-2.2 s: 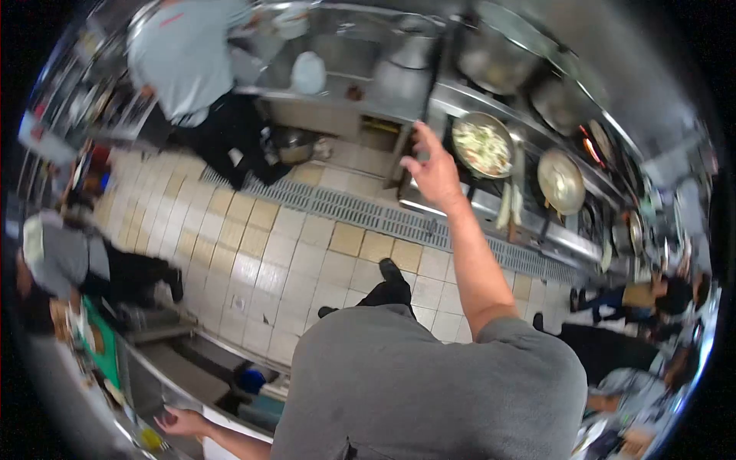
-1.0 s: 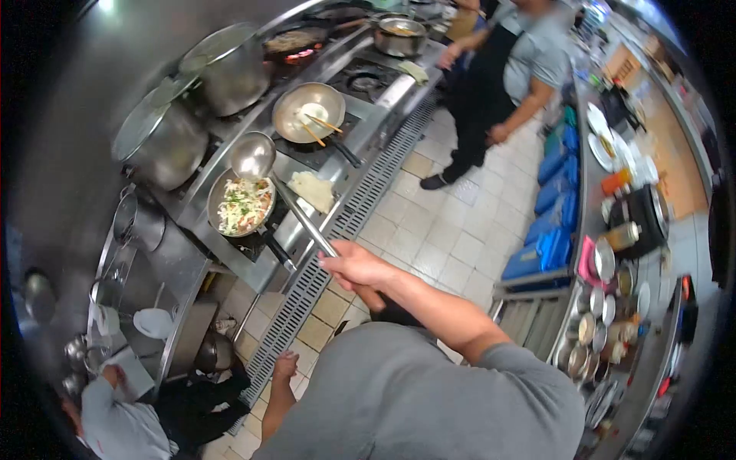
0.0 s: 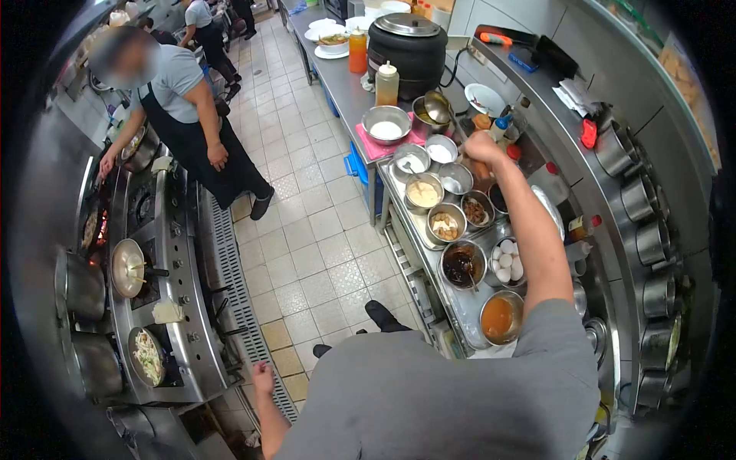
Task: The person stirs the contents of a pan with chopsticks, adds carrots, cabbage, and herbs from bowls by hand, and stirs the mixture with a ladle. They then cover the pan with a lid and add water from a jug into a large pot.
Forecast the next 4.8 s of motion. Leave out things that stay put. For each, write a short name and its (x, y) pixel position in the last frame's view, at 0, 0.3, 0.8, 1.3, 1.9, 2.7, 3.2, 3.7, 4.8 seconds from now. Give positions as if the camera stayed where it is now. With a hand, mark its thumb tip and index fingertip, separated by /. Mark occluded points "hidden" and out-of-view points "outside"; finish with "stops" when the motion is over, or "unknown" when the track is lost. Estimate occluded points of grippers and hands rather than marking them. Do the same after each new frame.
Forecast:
long steel ladle with wooden handle: (455, 130) (457, 123) (465, 126) (462, 131) (296, 186) (128, 354) (127, 339) (129, 345) (113, 345)
left hand: (267, 363)/(264, 360) (300, 387)/(299, 387) (303, 398)/(302, 398) (304, 400)/(299, 398) (272, 417)/(276, 417) (183, 382)/(191, 385) (203, 406)/(212, 405) (198, 418)/(204, 415) (190, 408)/(194, 406)
right hand: (462, 144)/(464, 147) (468, 117)/(467, 122) (473, 142)/(474, 149) (478, 139)/(470, 141) (314, 217)/(307, 221) (147, 349)/(146, 351) (139, 332)/(139, 335) (145, 344)/(142, 346) (126, 344)/(120, 340)

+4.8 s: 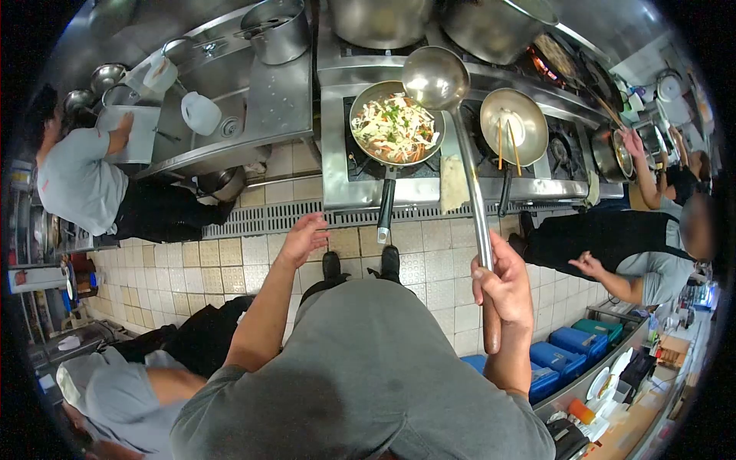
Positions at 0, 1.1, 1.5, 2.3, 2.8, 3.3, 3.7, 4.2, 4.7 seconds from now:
long steel ladle with wooden handle: (470, 178) (441, 130) (456, 135) (445, 214) (435, 213) (396, 197) (364, 190) (436, 187) (449, 210)
left hand: (319, 217)/(321, 212) (306, 234)/(308, 228) (309, 235)/(311, 228) (378, 231)/(378, 224) (377, 237)/(376, 223) (360, 249)/(361, 232) (334, 244)/(336, 229) (329, 240)/(331, 227) (384, 225)/(378, 211)
right hand: (476, 271)/(479, 223) (441, 190)/(445, 152) (454, 193)/(458, 156) (462, 267)/(460, 233) (447, 257)/(442, 226) (391, 225)/(386, 214) (350, 214)/(352, 205) (439, 247)/(446, 211) (470, 255)/(462, 222)

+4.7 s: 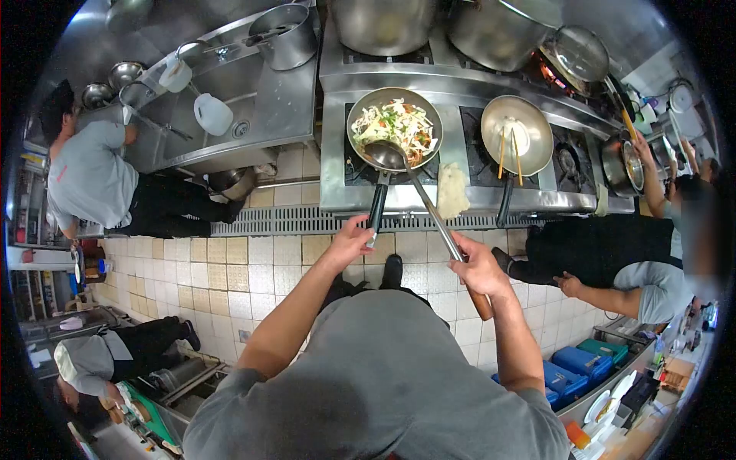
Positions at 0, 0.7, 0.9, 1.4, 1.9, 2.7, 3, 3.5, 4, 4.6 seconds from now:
long steel ladle with wooden handle: (434, 215) (493, 139) (483, 138) (486, 141) (457, 175) (449, 164) (444, 168) (445, 139) (471, 125) (470, 138)
pale yellow cloth: (452, 190) (452, 190) (452, 190) (452, 190) (452, 190) (452, 190) (452, 190) (450, 184) (452, 113) (452, 171)
left hand: (371, 228)/(368, 215) (344, 237)/(340, 228) (342, 235)/(339, 226) (358, 233)/(357, 223) (369, 232)/(370, 219) (371, 229)/(366, 212) (403, 228)/(404, 207) (472, 206)/(471, 187) (457, 122)/(457, 106) (459, 186)/(457, 171)
right hand: (453, 263)/(448, 229) (553, 168)/(534, 145) (548, 152)/(523, 134) (550, 171)/(531, 147) (467, 226)/(468, 206) (456, 221)/(455, 196) (454, 215)/(458, 192) (484, 174)/(478, 154) (518, 167)/(513, 143) (515, 178)/(509, 156)

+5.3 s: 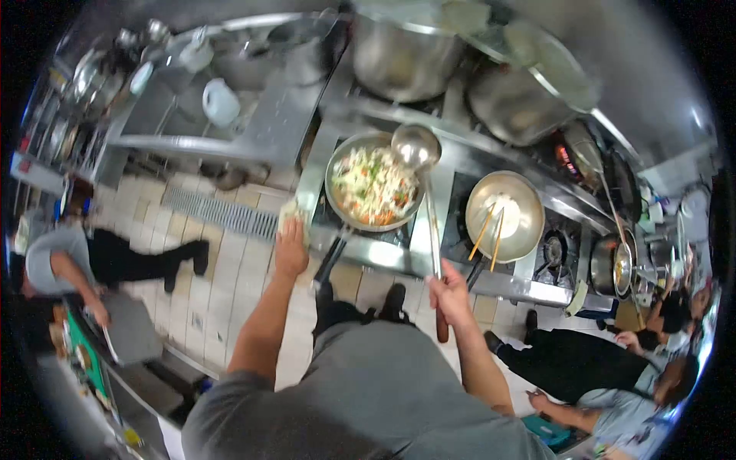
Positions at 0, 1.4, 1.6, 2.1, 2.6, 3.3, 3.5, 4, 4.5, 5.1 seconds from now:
glass lid with black knob: (483, 29) (502, 36) (506, 61) (377, 168) (379, 180) stops
left hand: (300, 243)/(298, 218) (511, 27)/(512, 17) (513, 47)/(515, 35) (379, 168)/(386, 155) (377, 179)/(387, 168) (240, 271)/(235, 270) (231, 320)/(226, 317) (221, 285)/(220, 281) (234, 315)/(234, 309) (234, 306)/(234, 300)
right hand: (429, 274)/(430, 259) (406, 394)/(408, 394) (407, 381)/(410, 383) (433, 347)/(433, 347) (429, 359)/(429, 358) (388, 338)/(389, 337) (379, 348)/(381, 347) (351, 332)/(359, 329) (349, 364)/(354, 364) (370, 355)/(371, 355)

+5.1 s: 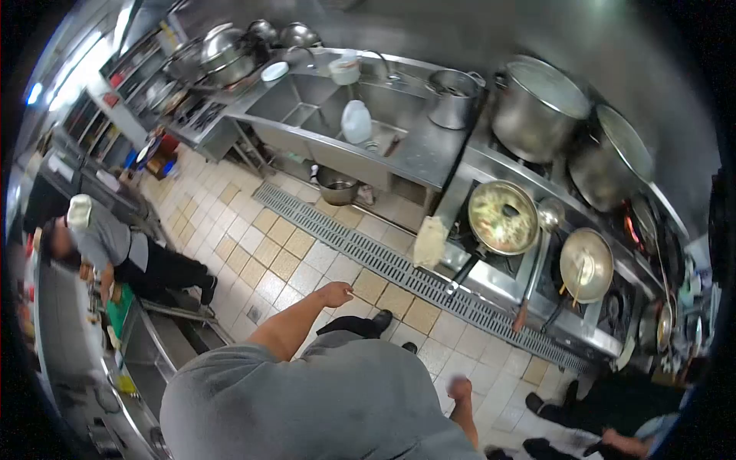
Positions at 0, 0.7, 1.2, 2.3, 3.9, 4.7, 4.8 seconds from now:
white plastic jug: (357, 121) (357, 121) (357, 121) (357, 121) (499, 33) (511, 29) (511, 26)
left hand: (351, 294)/(349, 291) (281, 281)/(276, 283) (292, 242)/(296, 237) (348, 118)/(346, 113) (525, 29)/(529, 20) (532, 52)/(538, 50) (535, 50)/(538, 49)
right hand: (452, 375)/(450, 376) (397, 321)/(404, 316) (399, 325)/(407, 323) (384, 287)/(385, 292) (373, 300)/(373, 303) (373, 308)/(377, 309) (373, 308)/(377, 309)

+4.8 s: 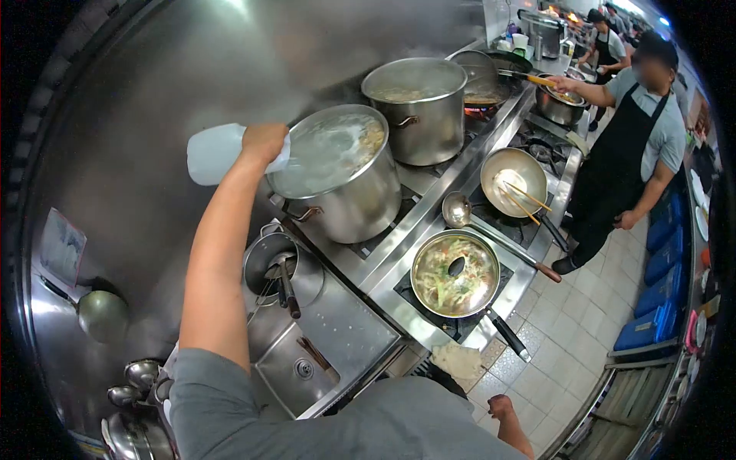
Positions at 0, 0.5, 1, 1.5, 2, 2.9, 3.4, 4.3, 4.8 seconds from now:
white plastic jug: (233, 153) (197, 171) (185, 381) (260, 381) (265, 369) stops
left hand: (278, 140)/(279, 134) (223, 145)/(221, 135) (165, 371)/(164, 375) (252, 380)/(251, 382) (266, 373)/(253, 374) (388, 421)/(384, 407) (371, 431)/(367, 426) (465, 351)/(451, 340) (466, 368)/(446, 357)
right hand: (488, 409)/(489, 405) (490, 402)/(492, 398) (475, 383)/(476, 385) (436, 389)/(438, 387) (452, 436)/(455, 432) outside (521, 459)/(523, 459) (568, 367)/(569, 370) (591, 322)/(593, 324)

